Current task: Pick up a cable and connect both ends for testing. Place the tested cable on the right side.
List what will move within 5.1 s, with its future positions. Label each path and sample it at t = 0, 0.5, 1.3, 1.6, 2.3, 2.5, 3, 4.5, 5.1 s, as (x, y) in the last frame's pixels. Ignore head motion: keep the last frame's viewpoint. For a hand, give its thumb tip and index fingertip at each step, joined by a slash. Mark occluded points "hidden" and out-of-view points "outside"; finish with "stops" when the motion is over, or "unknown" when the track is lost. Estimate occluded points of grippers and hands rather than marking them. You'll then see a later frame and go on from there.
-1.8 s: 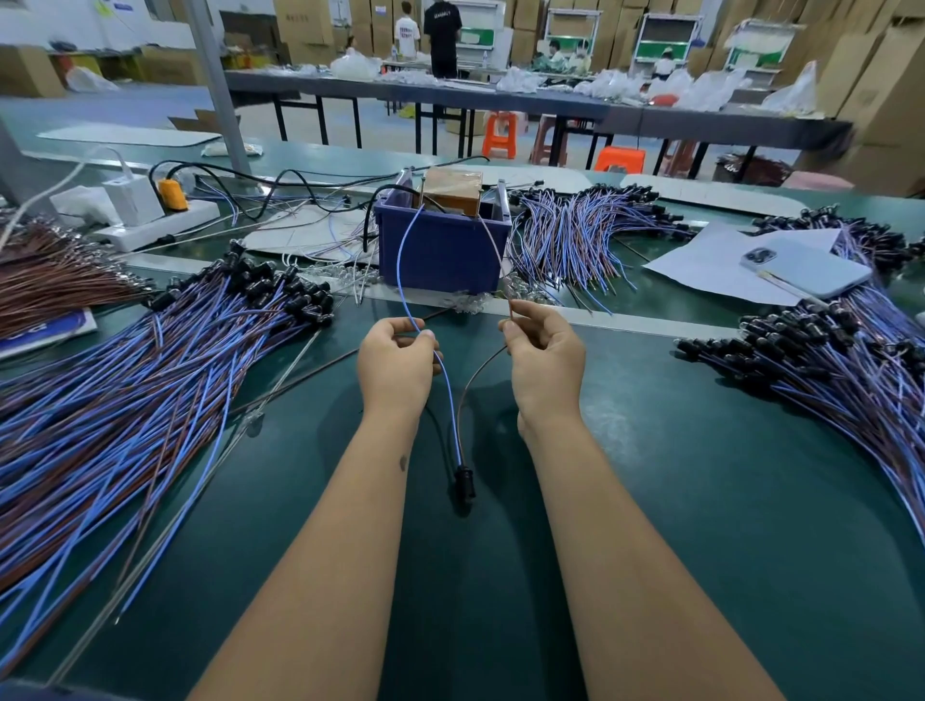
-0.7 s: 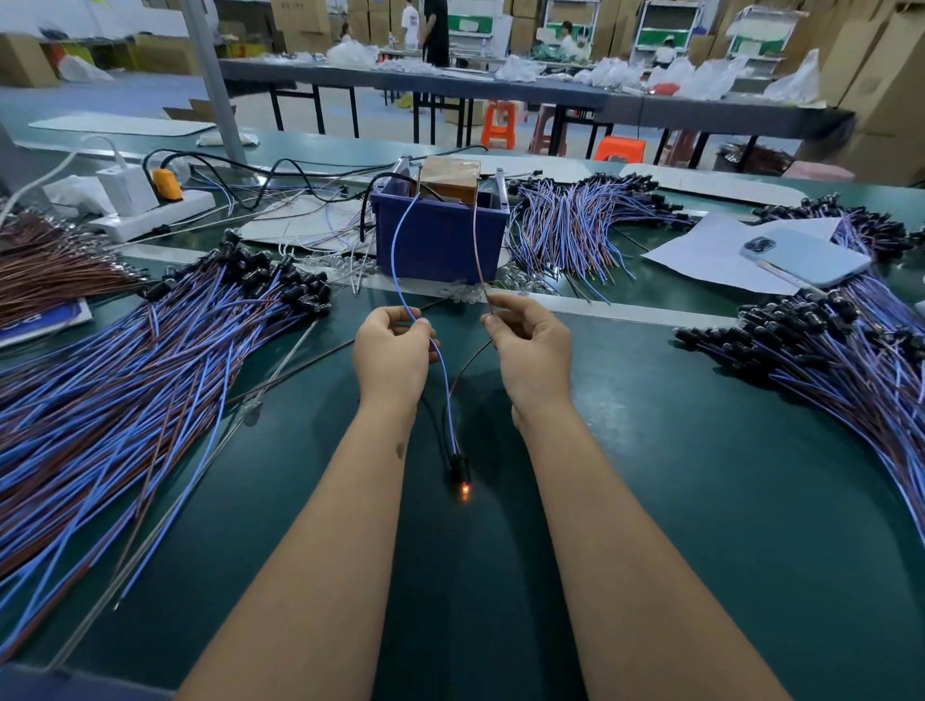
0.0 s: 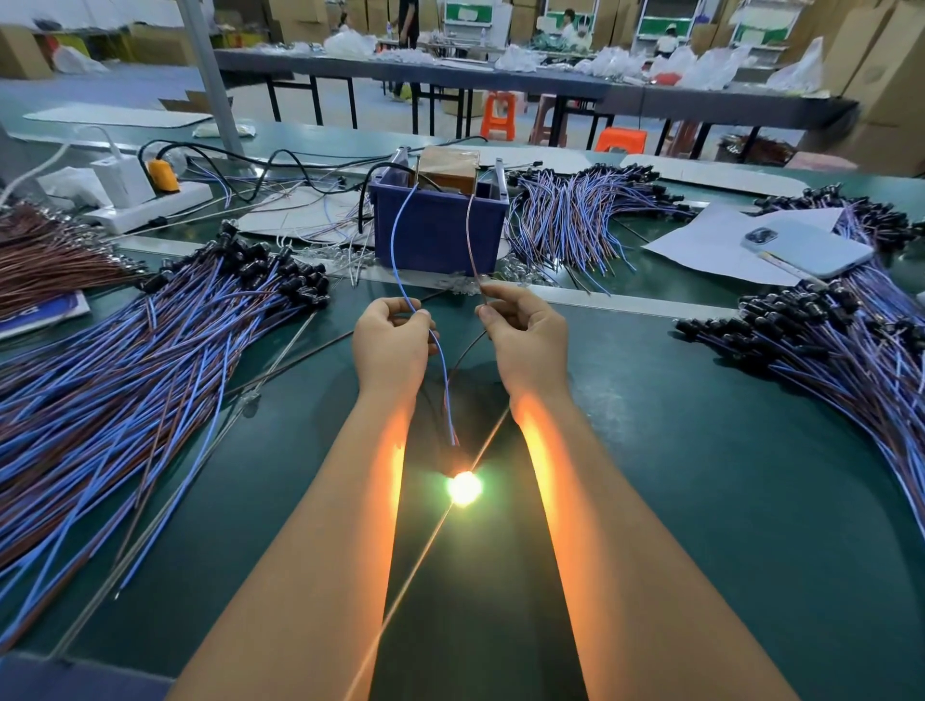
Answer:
blue and brown cable with black bulb socket: (434, 334) (435, 335) (464, 339) (465, 336) (435, 325) (442, 315) (455, 303) hidden hidden
left hand: (417, 314)/(419, 306) (418, 312)/(419, 306) (468, 317)/(479, 311) (466, 317)/(481, 321) (422, 315)/(429, 307) (431, 310)/(429, 295) (440, 282)/(443, 276) (605, 435)/(683, 448) (343, 326)/(334, 292)
right hand: (483, 309)/(481, 285) (484, 310)/(482, 285) (470, 308)/(485, 289) (474, 307)/(476, 278) (439, 352)/(423, 298) (438, 333)/(427, 300) (550, 291)/(521, 301) (663, 361)/(665, 315) (455, 348)/(452, 335)

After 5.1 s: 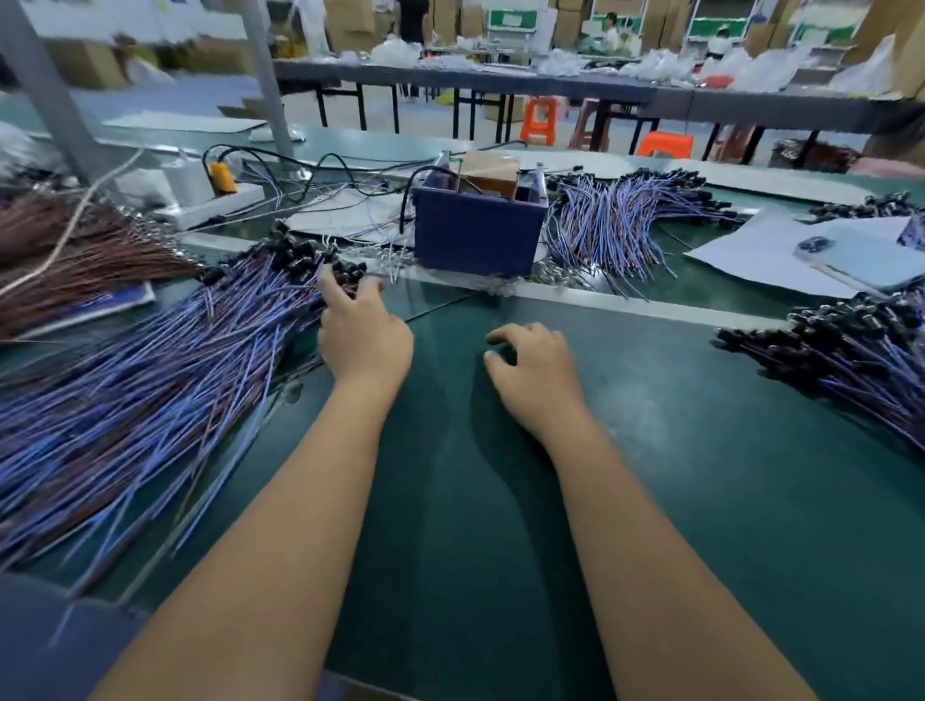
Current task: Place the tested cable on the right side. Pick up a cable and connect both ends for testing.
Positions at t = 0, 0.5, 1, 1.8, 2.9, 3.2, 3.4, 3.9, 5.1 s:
blue and brown cable with black bulb socket: hidden hidden (562, 318) (493, 337) (527, 339) stops
left hand: (382, 321)/(375, 289) (375, 287)/(376, 269) (569, 376)/(577, 433) (485, 304)/(492, 306) (443, 297)/(452, 297) (446, 297)/(457, 299) (446, 297)/(456, 296) (442, 292)/(450, 292) (443, 292)/(452, 290)
right hand: (489, 347)/(487, 334) (488, 345)/(482, 342) (561, 306)/(542, 303) (498, 326)/(498, 335) (529, 323)/(522, 321) stops

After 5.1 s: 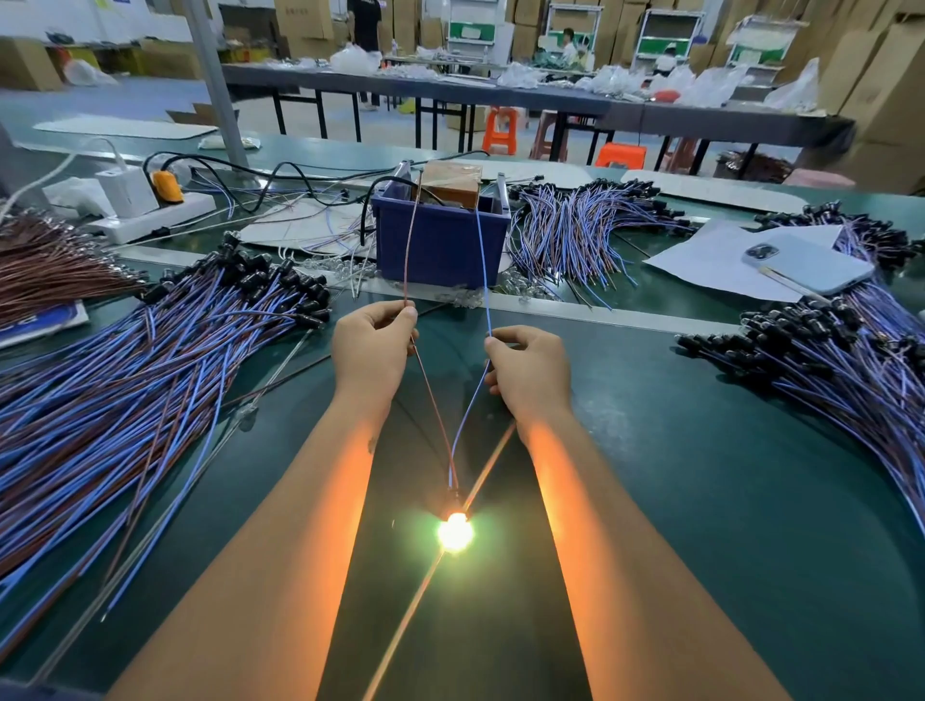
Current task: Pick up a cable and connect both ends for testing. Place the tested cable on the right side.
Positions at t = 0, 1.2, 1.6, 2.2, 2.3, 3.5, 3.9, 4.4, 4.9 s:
blue and brown cable with black bulb socket: (488, 356) (446, 344) (463, 311) (594, 373) (632, 382) hidden hidden hidden hidden
blue and brown cable with black bulb socket: hidden hidden hidden hidden hidden hidden hidden (320, 285) (515, 322)
left hand: (406, 306)/(415, 304) (432, 308)/(434, 313) (437, 307)/(424, 310) (582, 425)/(579, 426) (626, 442)/(625, 442) (478, 384)/(498, 375) (324, 353)/(331, 318) (440, 316)/(464, 317) (526, 422)/(544, 467)
right hand: (492, 341)/(483, 337) (455, 349)/(448, 317) (509, 307)/(495, 302) (595, 335)/(572, 342) (624, 341)/(600, 350) (512, 365)/(498, 347) (463, 363)/(447, 358) (492, 329)/(467, 336) (518, 327)/(511, 315)

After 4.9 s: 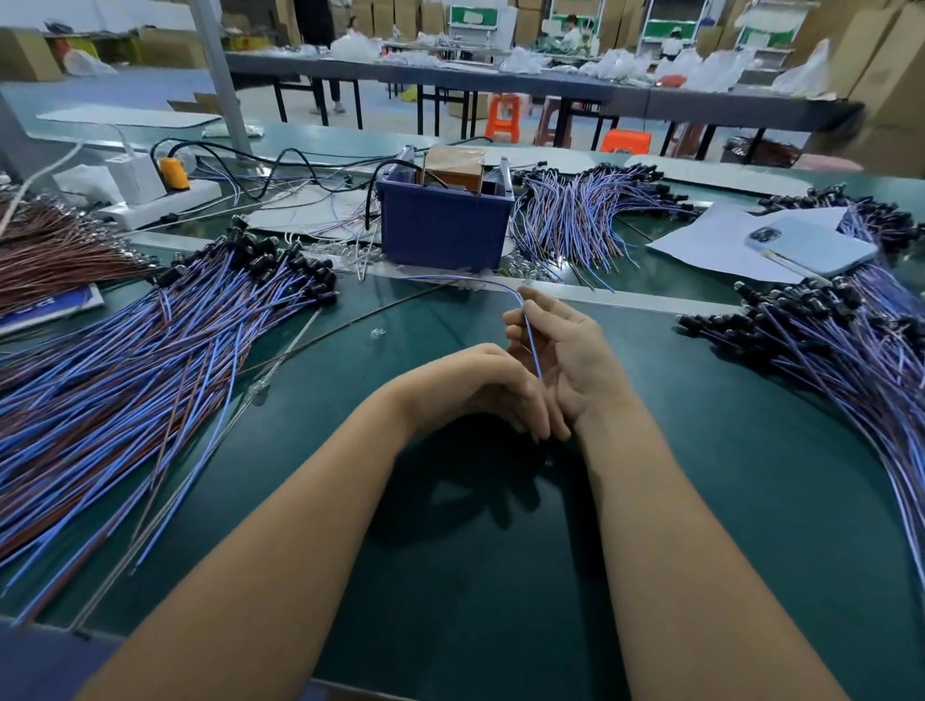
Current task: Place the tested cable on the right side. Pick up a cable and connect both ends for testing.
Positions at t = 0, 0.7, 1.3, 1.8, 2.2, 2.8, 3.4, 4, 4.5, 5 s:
blue and brown cable with black bulb socket: (519, 299) (457, 331) (477, 349) (510, 349) (529, 337) (524, 332) (516, 328) stops
left hand: (530, 394)/(548, 435) (445, 298)/(458, 297) (470, 336)/(480, 336) (412, 321)/(420, 298) (407, 318)/(415, 294) (407, 313)/(414, 287) (407, 314)/(415, 287) (406, 313)/(413, 285) stops
right hand: (522, 306)/(515, 294) (459, 359)/(457, 347) (478, 320)/(474, 321) (507, 307)/(497, 311) (534, 314)/(523, 291) (529, 310)/(521, 290) (523, 309)/(515, 291) stops

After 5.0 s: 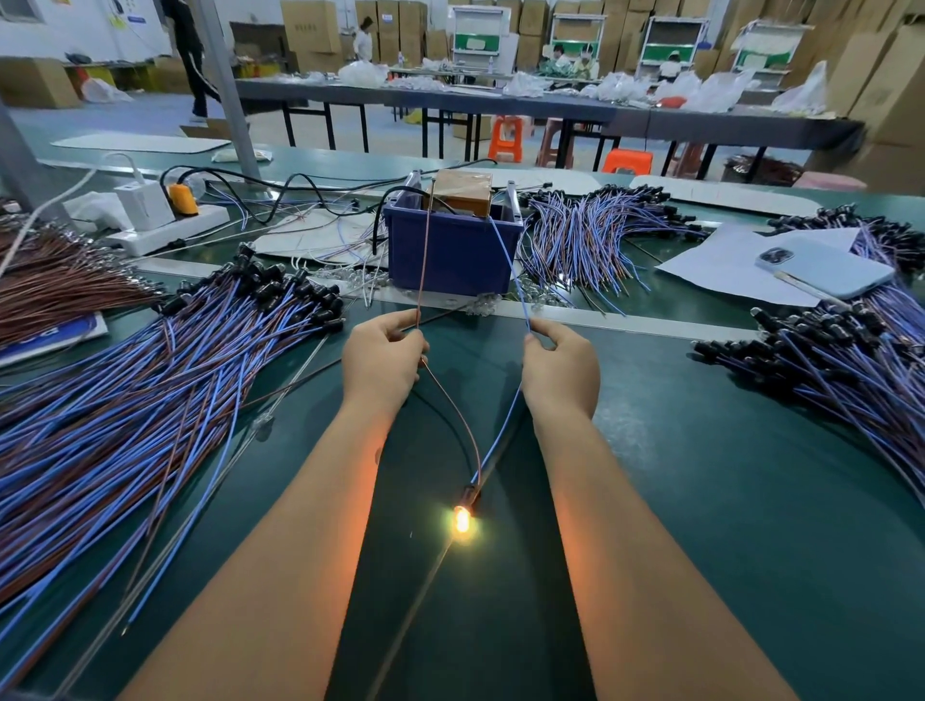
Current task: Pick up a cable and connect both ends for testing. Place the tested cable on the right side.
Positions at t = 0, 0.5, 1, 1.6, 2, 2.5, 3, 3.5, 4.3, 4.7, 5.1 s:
blue and brown cable with black bulb socket: (526, 354) (526, 354) (526, 355) (525, 354) (526, 354) (474, 368) (456, 314) (788, 397) hidden hidden hidden
left hand: (412, 335)/(415, 310) (414, 333)/(419, 307) (415, 332)/(418, 308) (414, 331)/(416, 305) (414, 332)/(416, 306) (455, 322)/(465, 331) (402, 305)/(412, 314) (812, 446)/(817, 435) (676, 466)/(688, 465) (422, 363)/(430, 344) (351, 342)/(346, 336)
right hand: (534, 333)/(527, 316) (532, 334)/(526, 317) (533, 336)/(526, 317) (534, 334)/(529, 317) (536, 331)/(531, 313) (466, 341)/(456, 333) (536, 307)/(516, 298) (761, 296)/(742, 323) (657, 353)/(654, 342) (463, 350)/(453, 347) (468, 356)/(455, 357)

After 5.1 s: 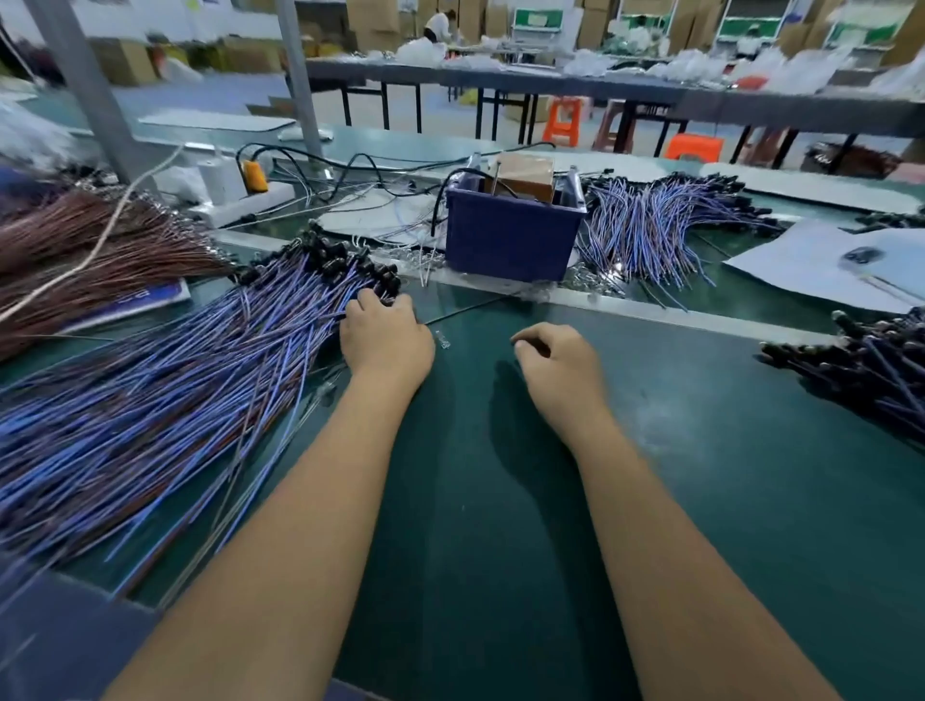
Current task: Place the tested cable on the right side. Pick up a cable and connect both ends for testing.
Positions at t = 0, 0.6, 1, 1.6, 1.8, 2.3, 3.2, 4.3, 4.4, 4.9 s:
blue and brown cable with black bulb socket: hidden (368, 311) (413, 385) (409, 397) (424, 388) (530, 332) (563, 358) (585, 342) (583, 341) (570, 343)
left hand: (407, 321)/(402, 315) (505, 302)/(514, 302) (585, 343)/(590, 361) (529, 376)/(533, 376) (547, 345)/(557, 343) (581, 327)/(599, 325) (553, 359)/(559, 355) (481, 326)/(485, 301) (481, 325)/(484, 298) (481, 328)/(490, 295)
right hand: (521, 342)/(508, 342) (547, 325)/(526, 329) (593, 299)/(583, 319) (609, 325)/(599, 321) (661, 304)/(631, 308) (590, 298)/(513, 337) (553, 329)/(554, 320) (587, 323)/(584, 302) (585, 321)/(584, 300) (571, 325)/(562, 304)

